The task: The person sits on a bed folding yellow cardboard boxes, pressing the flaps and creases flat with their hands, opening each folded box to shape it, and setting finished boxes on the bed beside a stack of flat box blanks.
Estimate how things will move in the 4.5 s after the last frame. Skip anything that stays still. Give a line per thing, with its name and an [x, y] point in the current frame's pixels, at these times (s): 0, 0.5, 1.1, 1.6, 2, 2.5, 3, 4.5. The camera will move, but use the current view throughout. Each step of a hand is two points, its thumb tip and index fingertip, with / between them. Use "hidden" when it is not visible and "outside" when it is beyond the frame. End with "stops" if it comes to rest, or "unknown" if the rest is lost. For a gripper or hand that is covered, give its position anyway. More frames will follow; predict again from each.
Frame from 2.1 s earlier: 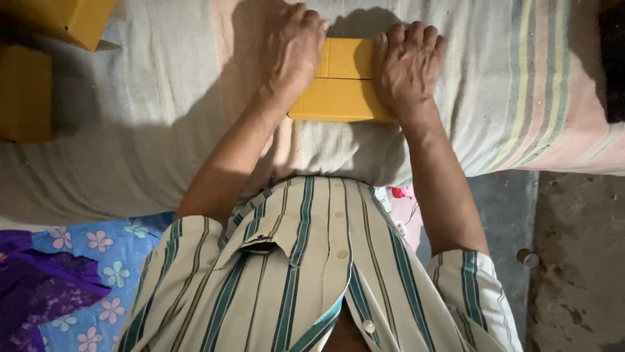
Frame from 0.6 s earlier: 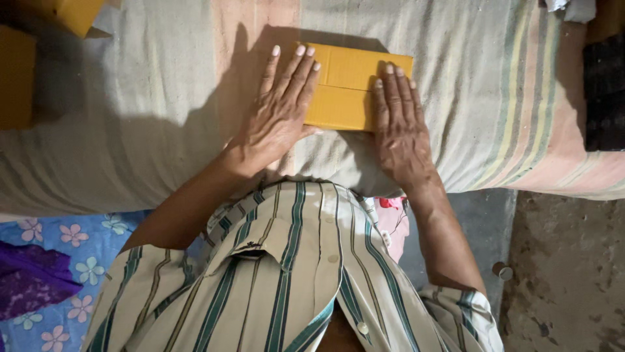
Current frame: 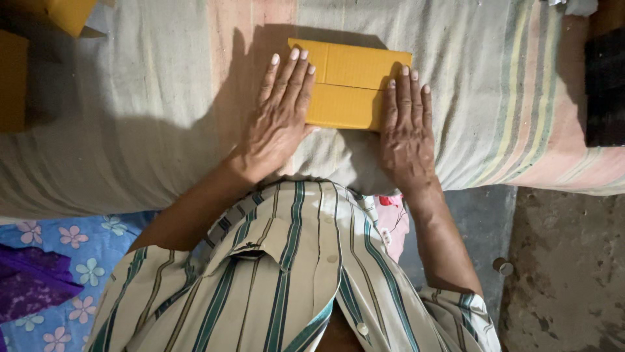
left hand: [319, 128]/[310, 63] [345, 129]/[324, 71] [330, 70]/[308, 25] [331, 60]/[310, 9] [302, 44]/outside [306, 43]/outside [321, 39]/[314, 41] [340, 83]/[341, 44]
right hand: [382, 116]/[394, 77] [355, 116]/[391, 73] [366, 77]/[400, 43] [370, 62]/[410, 26] [399, 63]/[439, 31] [397, 59]/[438, 26] [369, 60]/[370, 38] [362, 76]/[387, 39]

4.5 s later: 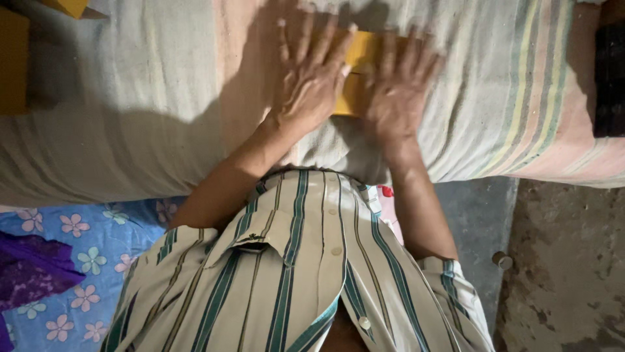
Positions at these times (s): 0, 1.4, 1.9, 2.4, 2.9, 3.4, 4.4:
left hand: [345, 70]/[347, 30] [311, 109]/[312, 55] [327, 111]/[315, 57] [341, 29]/[318, 10] [354, 43]/[311, 24] [330, 31]/[309, 2] [342, 34]/[311, 4]
right hand: [368, 63]/[394, 25] [388, 105]/[400, 65] [372, 107]/[407, 63] [352, 39]/[376, 22] [371, 41]/[406, 33] [380, 38]/[404, 28] [372, 40]/[406, 31]

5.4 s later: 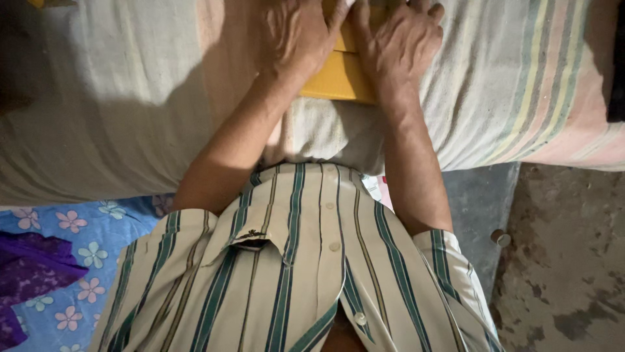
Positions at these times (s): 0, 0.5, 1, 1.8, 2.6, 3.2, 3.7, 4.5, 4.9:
right hand: [371, 3]/[392, 5] [371, 6]/outside [372, 30]/outside [384, 57]/[403, 44] [415, 45]/[413, 15] [354, 21]/outside [329, 20]/[336, 4] [321, 101]/[359, 28] [344, 94]/[383, 22]

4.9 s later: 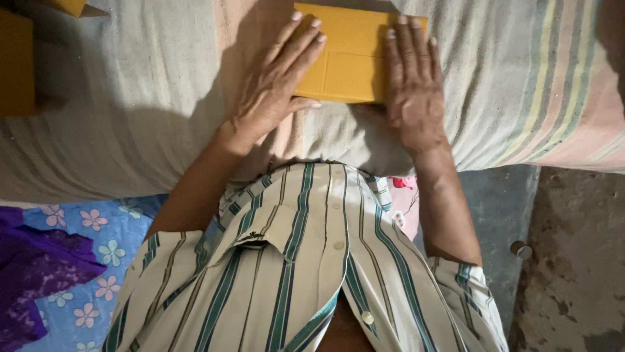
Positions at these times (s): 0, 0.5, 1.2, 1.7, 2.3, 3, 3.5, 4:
left hand: [317, 110]/[321, 36] [356, 30]/outside [346, 36]/outside [343, 31]/outside [334, 7]/outside [330, 107]/[337, 46] [311, 100]/[311, 34] [324, 93]/[315, 33]
right hand: [353, 97]/[391, 26] [362, 42]/[400, 9] [371, 43]/[402, 4] [360, 30]/outside [353, 18]/outside [335, 101]/[370, 38] [368, 90]/[404, 34] [357, 97]/[401, 41]

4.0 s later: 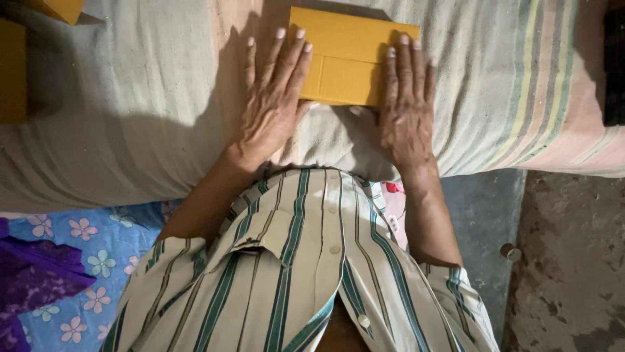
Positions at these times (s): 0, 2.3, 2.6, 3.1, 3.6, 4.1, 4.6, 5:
left hand: [318, 100]/[308, 42] outside outside [334, 1]/[328, 0] [342, 3]/outside [365, 12]/outside [351, 5]/outside [335, 86]/[332, 32]
right hand: [351, 104]/[392, 50] [350, 14]/[353, 6] [383, 14]/[394, 15] [355, 8]/[365, 7] [318, 22]/outside [374, 17]/[384, 13] [375, 23]/[388, 21] [316, 85]/[345, 19]

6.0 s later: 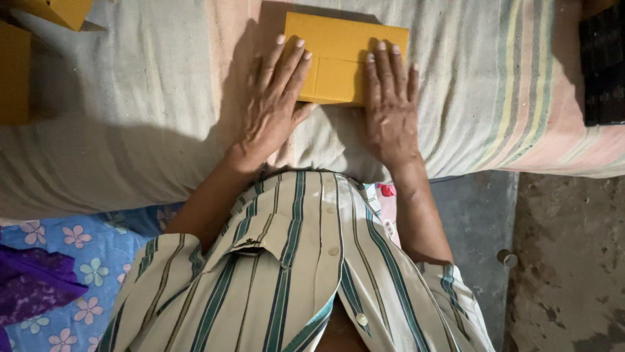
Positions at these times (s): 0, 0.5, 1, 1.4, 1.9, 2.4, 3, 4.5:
left hand: [320, 110]/[310, 49] [333, 49]/[321, 7] [325, 41]/[317, 10] [317, 49]/[312, 14] [330, 41]/[315, 12] [322, 43]/[313, 15] [326, 43]/[314, 19] [323, 47]/[307, 8]
right hand: [357, 100]/[372, 53] [366, 48]/[383, 16] [369, 47]/[379, 19] [372, 52]/[381, 20] [358, 53]/[381, 22] [368, 53]/[382, 21] [369, 51]/[384, 19] [361, 51]/[387, 16]

